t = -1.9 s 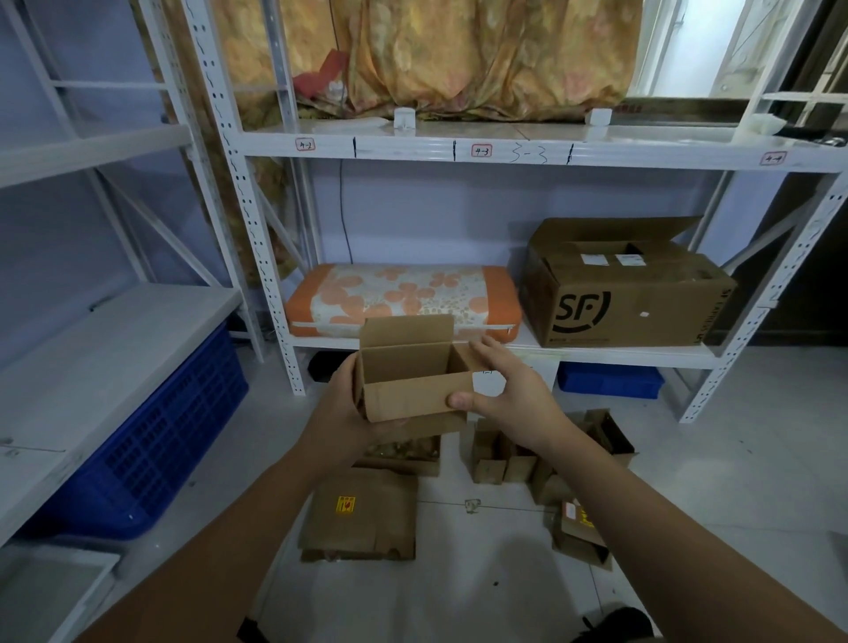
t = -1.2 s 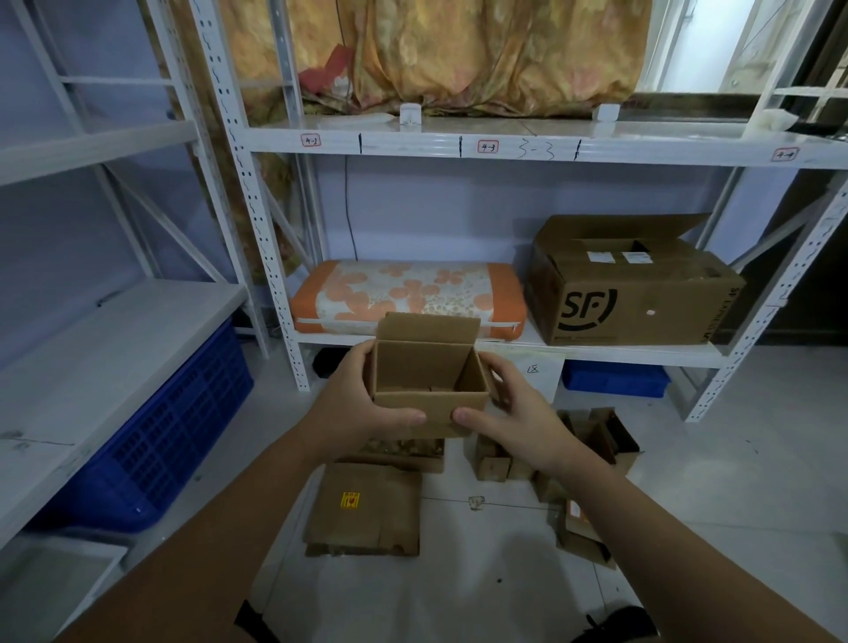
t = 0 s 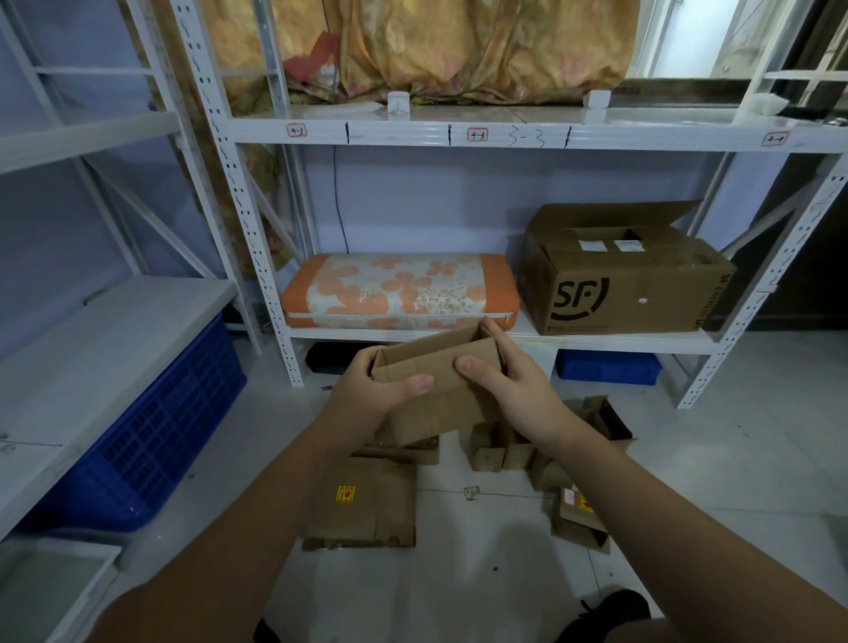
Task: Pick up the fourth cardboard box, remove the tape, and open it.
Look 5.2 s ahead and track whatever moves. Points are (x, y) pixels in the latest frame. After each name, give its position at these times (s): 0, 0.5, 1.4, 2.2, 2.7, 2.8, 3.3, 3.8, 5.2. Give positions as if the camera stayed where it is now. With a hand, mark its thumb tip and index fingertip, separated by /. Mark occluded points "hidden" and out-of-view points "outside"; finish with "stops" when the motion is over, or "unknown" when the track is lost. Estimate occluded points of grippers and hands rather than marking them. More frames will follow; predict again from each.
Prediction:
small brown cardboard box: (437, 384) (439, 357) (453, 397) (423, 370) (442, 396) (439, 399) (443, 415) (449, 419) (457, 430)
strip of clear tape: hidden hidden (465, 357) (428, 341) (444, 342) (444, 346) (445, 387) (449, 389) (463, 393)
left hand: (433, 385)/(407, 352) (428, 348)/(406, 351) (400, 380)/(414, 346) (444, 393)/(383, 354) (434, 390)/(403, 332) (433, 396)/(395, 327) (425, 409)/(418, 357) (429, 406)/(423, 364) (442, 405)/(435, 364)
right hand: (463, 363)/(468, 325) (476, 362)/(501, 335) (479, 421)/(485, 343) (436, 392)/(455, 343) (469, 387)/(459, 358) (467, 388)/(456, 365) (438, 433)/(440, 347) (450, 420)/(448, 351) (466, 393)/(472, 358)

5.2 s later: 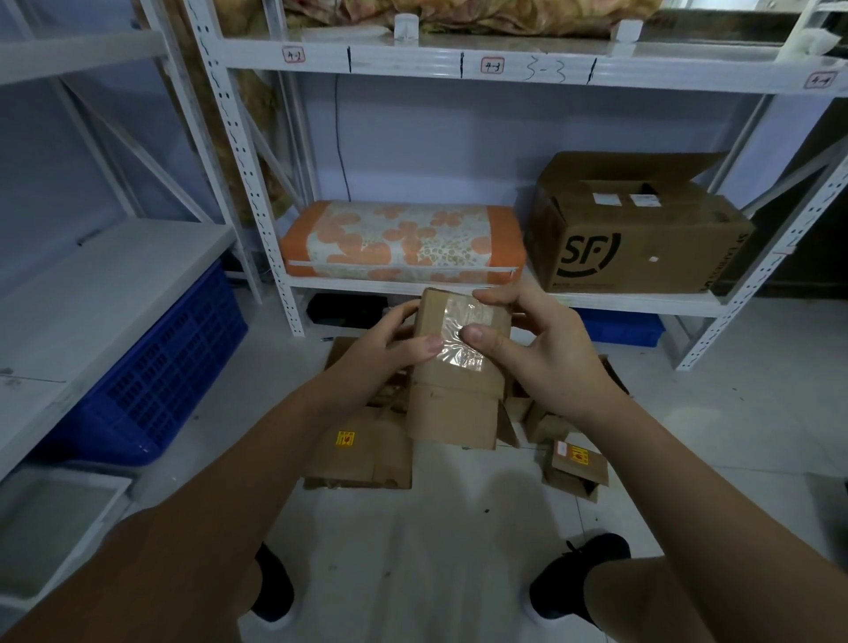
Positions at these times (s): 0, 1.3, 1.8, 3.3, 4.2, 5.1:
small brown cardboard box: (457, 370) (470, 375) (471, 378) (459, 401) (455, 401) (444, 429)
strip of clear tape: (465, 333) (483, 334) (480, 338) (476, 363) (477, 367) (464, 376)
left hand: (443, 343)/(437, 305) (461, 347)/(454, 322) (454, 347)/(450, 316) (461, 384)/(442, 332) (451, 380)/(439, 344) (448, 444)/(416, 357)
right hand: (469, 331)/(476, 297) (485, 358)/(492, 305) (492, 374)/(482, 330) (484, 376)/(482, 369) (491, 362)/(491, 362) (488, 378)/(478, 373)

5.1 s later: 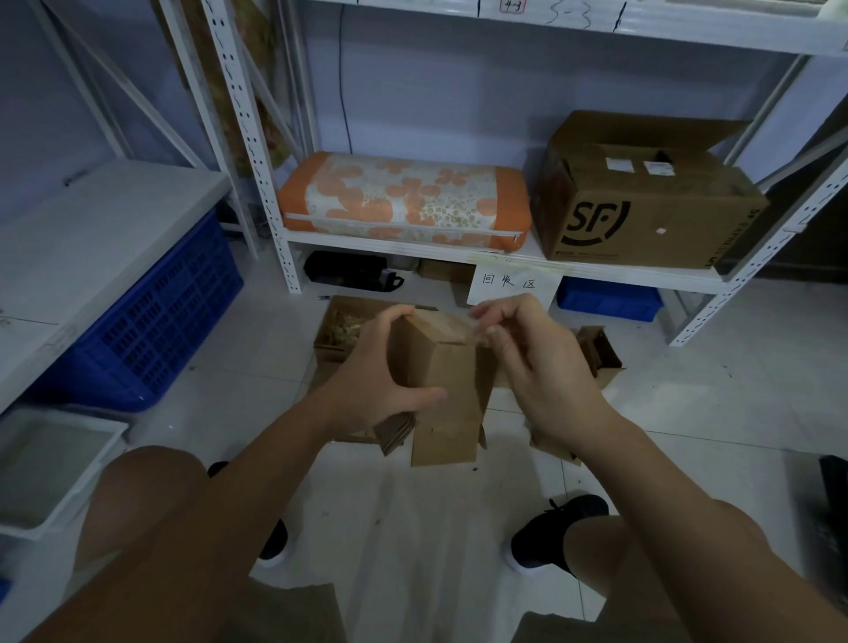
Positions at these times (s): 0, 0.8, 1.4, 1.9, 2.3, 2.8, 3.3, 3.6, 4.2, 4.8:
small brown cardboard box: (443, 382) (432, 380) (421, 393) (427, 398) (434, 402) (456, 410) (434, 397) (426, 390) (427, 395) (437, 398)
strip of clear tape: (466, 329) (448, 343) (444, 364) (452, 364) (468, 369) (465, 356) (430, 371) (430, 385) (424, 373) (462, 365)
left hand: (446, 397)/(417, 311) (437, 412)/(411, 314) (429, 429)/(412, 326) (433, 428)/(420, 336) (435, 434)/(423, 340) (447, 403)/(440, 344) (469, 416)/(422, 330) (458, 422)/(430, 339) (457, 415)/(423, 334) (453, 429)/(422, 344)
right hand: (490, 332)/(481, 327) (473, 364)/(448, 358) (458, 391)/(444, 381) (462, 386)/(460, 384) (481, 363)/(480, 366) (471, 344)/(474, 348) (435, 372)/(428, 378) (439, 393)/(437, 378) (429, 377)/(420, 359) (476, 359)/(470, 352)

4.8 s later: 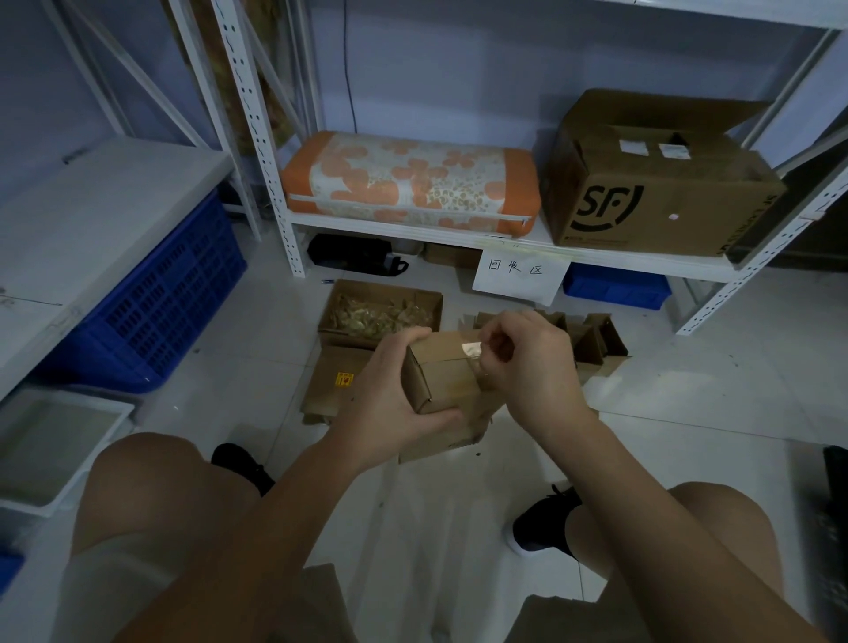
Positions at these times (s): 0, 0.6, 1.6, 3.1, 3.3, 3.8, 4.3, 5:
small brown cardboard box: (447, 384) (442, 375) (443, 375) (419, 395) (415, 406) (424, 408) (405, 418) (405, 416)
strip of clear tape: (472, 351) (457, 359) (469, 352) (460, 360) (443, 374) (456, 377) (411, 400) (417, 393)
left hand: (463, 416)/(431, 329) (457, 411)/(425, 327) (458, 420)/(425, 336) (426, 436)/(393, 361) (426, 440)/(389, 368) (428, 450)/(398, 378) (434, 449)/(388, 381) (434, 444)/(385, 371)
right hand: (486, 345)/(480, 339) (460, 357)/(458, 354) (474, 354)/(480, 338) (472, 352)/(476, 356) (448, 374)/(448, 374) (456, 377)/(458, 367) (413, 391)/(409, 398) (419, 389)/(418, 372)

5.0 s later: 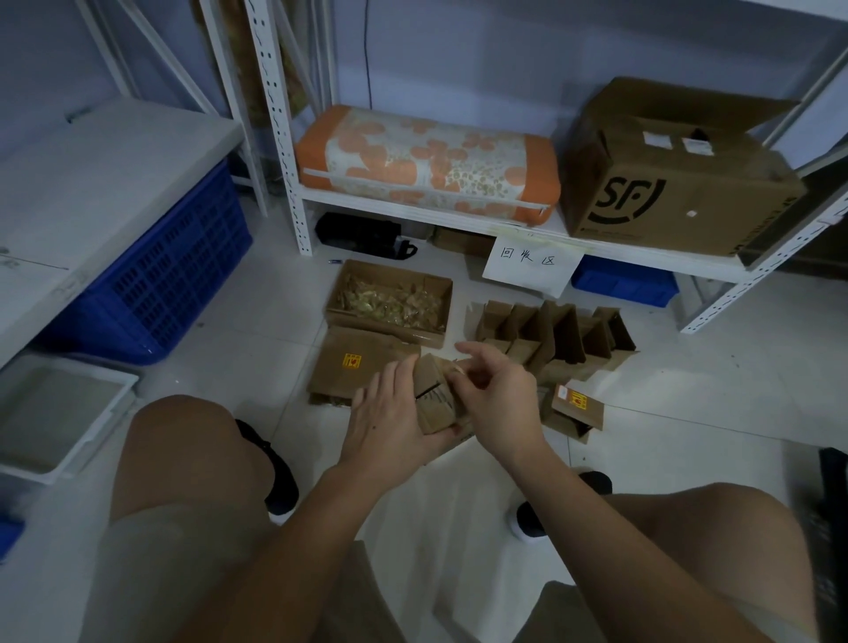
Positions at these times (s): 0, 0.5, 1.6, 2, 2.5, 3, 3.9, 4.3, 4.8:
small brown cardboard box: (436, 396) (433, 394) (452, 403) (447, 404) (448, 373) (420, 373) (411, 374) (396, 338) (399, 313)
strip of clear tape: (449, 374) (446, 372) (472, 379) (463, 385) (467, 354) (451, 344) (445, 348) (438, 319) (430, 278)
left hand: (466, 425)/(414, 351) (467, 421)/(410, 349) (467, 433)/(427, 353) (460, 433)/(421, 358) (463, 400)/(431, 320) (435, 377)/(400, 324) (428, 377)/(396, 325) (412, 339)/(392, 296) (415, 315)/(398, 275)
right hand: (451, 370)/(451, 353) (453, 370)/(449, 365) (477, 380)/(479, 377) (467, 388)/(458, 385) (468, 361)/(476, 355) (455, 344)/(455, 339) (452, 355)/(446, 345) (440, 317)/(441, 314) (435, 281)/(434, 280)

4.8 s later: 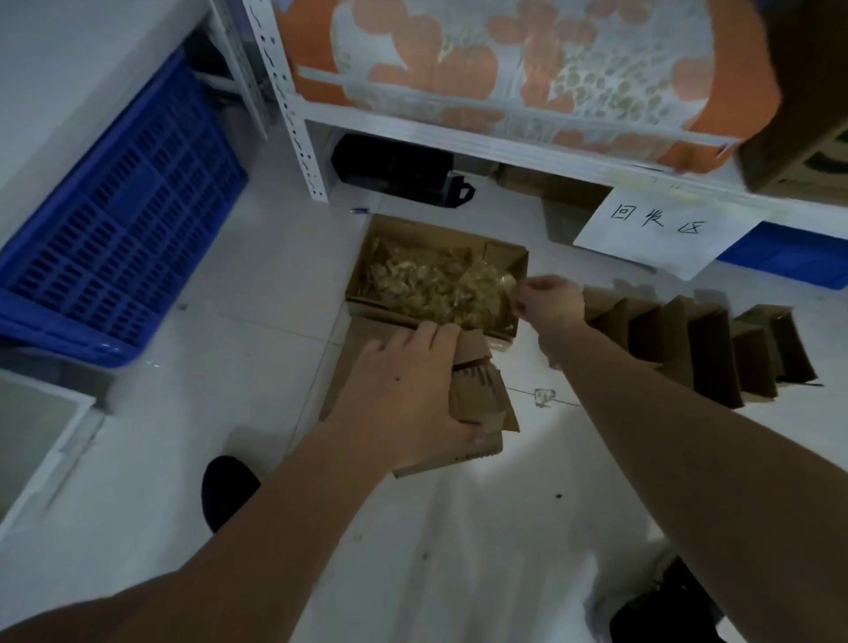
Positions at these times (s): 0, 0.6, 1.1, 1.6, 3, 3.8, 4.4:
small brown cardboard box: (464, 402) (476, 409) (484, 392) (495, 391) (488, 392) (462, 400) (617, 632)
strip of clear tape: (509, 282) (506, 272) (495, 253) (476, 252) (477, 249) hidden hidden
left hand: (495, 415)/(462, 316) (503, 438)/(467, 340) (510, 418)/(475, 317) (523, 417)/(488, 332) (515, 419)/(480, 330) (492, 427)/(456, 328) outside/(598, 496)
right hand: (517, 288)/(516, 285) (509, 275)/(516, 261) (497, 253)/(500, 260) (480, 249)/(479, 241) (478, 243)/(479, 234) (464, 252)/(464, 250) outside/(620, 458)

